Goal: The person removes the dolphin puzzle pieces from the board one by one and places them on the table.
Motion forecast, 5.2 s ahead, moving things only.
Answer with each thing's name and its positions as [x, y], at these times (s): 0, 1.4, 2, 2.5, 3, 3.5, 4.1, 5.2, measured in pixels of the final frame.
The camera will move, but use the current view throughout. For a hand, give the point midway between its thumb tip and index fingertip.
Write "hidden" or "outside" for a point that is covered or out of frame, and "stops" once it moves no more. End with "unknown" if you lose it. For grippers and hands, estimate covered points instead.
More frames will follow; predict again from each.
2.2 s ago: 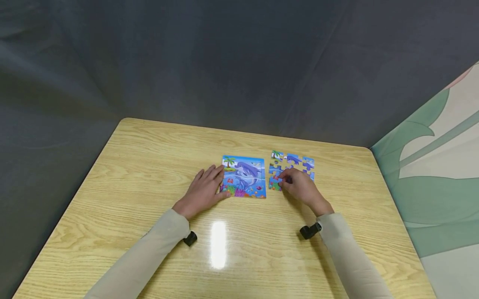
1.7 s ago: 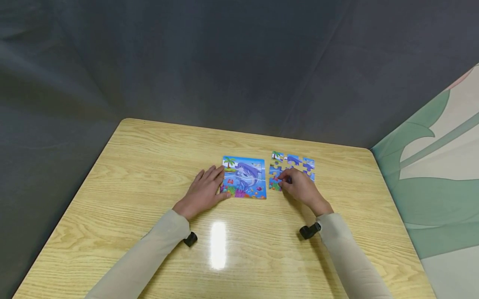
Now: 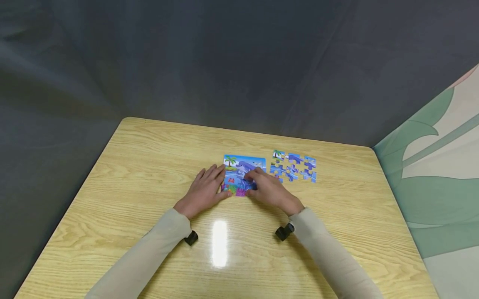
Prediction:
blue puzzle piece with purple coral: [243, 189] [243, 189] [243, 189] [244, 188] [244, 187] [247, 185] [253, 184] [279, 179]
right hand: [250, 186] [248, 186] [249, 187] [250, 184] [251, 182] [254, 180] [264, 182] [289, 174]

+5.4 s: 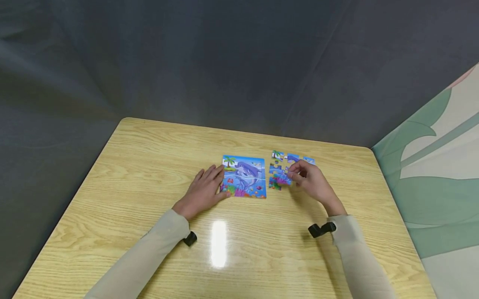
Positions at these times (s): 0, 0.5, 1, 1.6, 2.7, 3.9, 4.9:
blue puzzle piece with purple coral: [282, 179] [287, 181] [293, 186] [294, 189] stops
right hand: [294, 174] [298, 177] [304, 181] [305, 186] [301, 186] [288, 183] [266, 186]

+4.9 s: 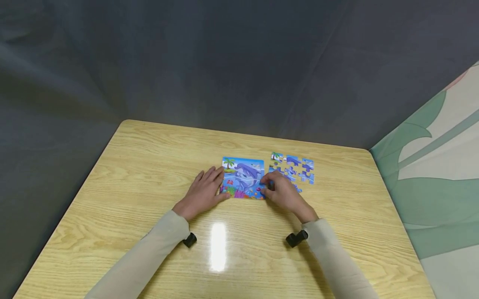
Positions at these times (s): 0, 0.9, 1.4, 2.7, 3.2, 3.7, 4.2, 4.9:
blue corner puzzle piece with red fish: [257, 192] [256, 191] [255, 188] [259, 189] [265, 190] [274, 190] [287, 190] [303, 191]
right hand: [266, 187] [259, 189] [259, 187] [264, 182] [273, 182] [281, 182] [294, 182] [310, 182]

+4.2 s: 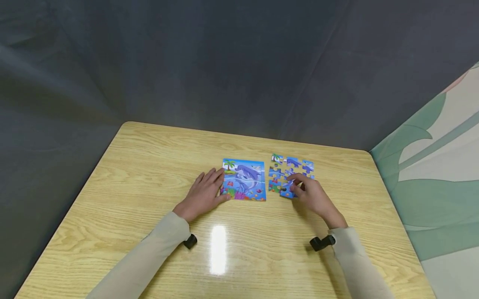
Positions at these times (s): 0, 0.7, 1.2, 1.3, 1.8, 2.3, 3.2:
blue corner puzzle piece with red fish: [287, 192] [303, 193] [309, 194] stops
right hand: [294, 183] [310, 183] [318, 185] stops

